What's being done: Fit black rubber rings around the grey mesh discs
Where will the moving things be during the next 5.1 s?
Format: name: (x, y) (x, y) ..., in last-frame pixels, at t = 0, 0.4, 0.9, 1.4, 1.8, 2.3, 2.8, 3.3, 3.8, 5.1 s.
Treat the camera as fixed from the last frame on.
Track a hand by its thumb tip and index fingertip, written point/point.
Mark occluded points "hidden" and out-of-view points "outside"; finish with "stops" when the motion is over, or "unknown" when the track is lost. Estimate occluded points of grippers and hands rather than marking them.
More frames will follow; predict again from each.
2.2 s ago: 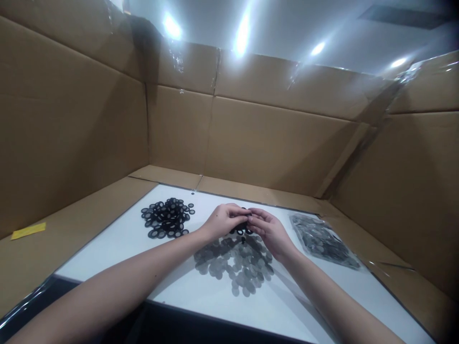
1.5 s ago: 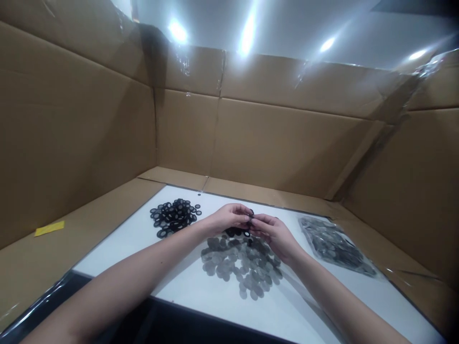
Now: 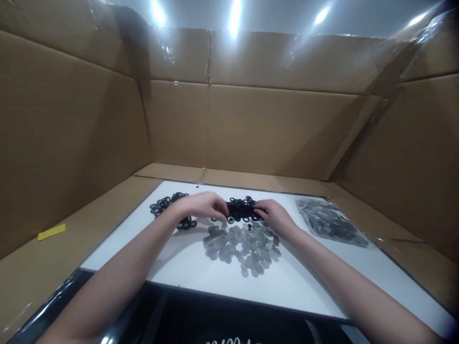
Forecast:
black rubber ring: hidden hidden (260, 205) (256, 203) (247, 206) stops
grey mesh disc: hidden hidden (246, 228) (245, 216) (246, 207) stops
left hand: (225, 221)/(228, 218) (247, 250)/(254, 245) (243, 233)/(247, 231) (246, 218)/(246, 217) (246, 209)/(246, 206) (247, 210)/(244, 204) (246, 204)/(238, 197) (248, 209)/(242, 202) stops
right hand: (257, 211)/(252, 208) (259, 213)/(255, 208) (262, 211)/(257, 205) (259, 206)/(256, 202) (252, 207)/(249, 206) (250, 209)/(246, 204) (253, 206)/(248, 200) (252, 208)/(247, 203) stops

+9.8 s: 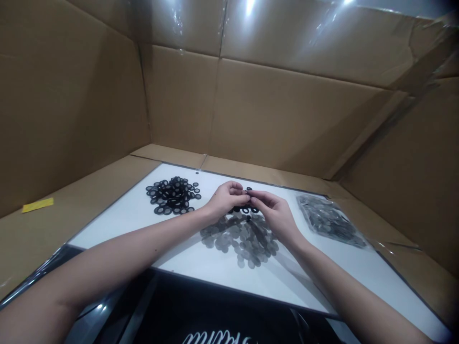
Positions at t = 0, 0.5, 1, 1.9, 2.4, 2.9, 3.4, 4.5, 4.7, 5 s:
black rubber ring: (249, 195) (252, 197) (250, 195) (248, 197) (248, 198) (249, 196) (250, 197) (249, 196) (230, 183) (215, 188)
grey mesh disc: (249, 195) (252, 197) (250, 195) (248, 197) (248, 198) (249, 196) (250, 197) (249, 196) (230, 183) (215, 188)
left hand: (251, 198)/(244, 190) (253, 198)/(246, 189) (250, 197)/(244, 189) (248, 195)/(245, 189) (248, 195)/(247, 193) (248, 192)/(255, 198) (252, 195)/(257, 200) (247, 194)/(244, 195) (233, 184)/(233, 183) (216, 191)/(218, 189)

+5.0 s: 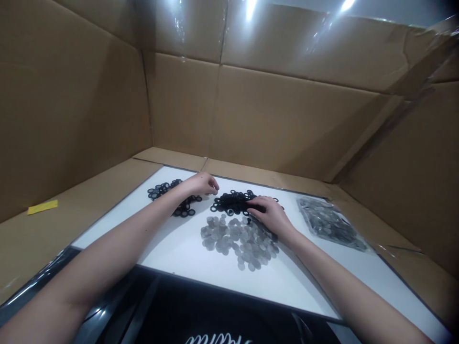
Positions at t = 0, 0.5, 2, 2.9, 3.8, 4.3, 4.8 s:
black rubber ring: (215, 190) (206, 194) (202, 198) stops
grey mesh disc: (215, 190) (206, 194) (202, 198) stops
black rubber ring: hidden hidden (256, 199) (254, 200) (248, 203) stops
left hand: (216, 194)/(218, 191) (207, 199)/(210, 197) (249, 250)/(257, 242) (247, 212)/(247, 211) (248, 206)/(250, 204) (249, 205)/(247, 198) (249, 208)/(245, 199)
right hand: (251, 209)/(248, 203) (261, 209)/(256, 203) (258, 202)/(255, 196) (256, 203)/(255, 197) (253, 204)/(248, 201) stops

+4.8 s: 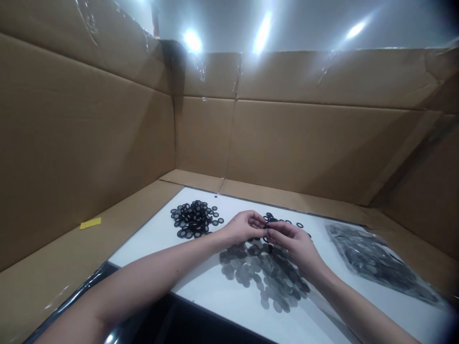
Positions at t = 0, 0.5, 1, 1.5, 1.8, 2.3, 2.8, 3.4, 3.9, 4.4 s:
left hand: (270, 234)/(265, 223) (269, 228)/(259, 221) (270, 229)/(261, 219) (272, 228)/(262, 223) (269, 225)/(260, 218) (271, 228)/(263, 219) (272, 225)/(261, 218) stops

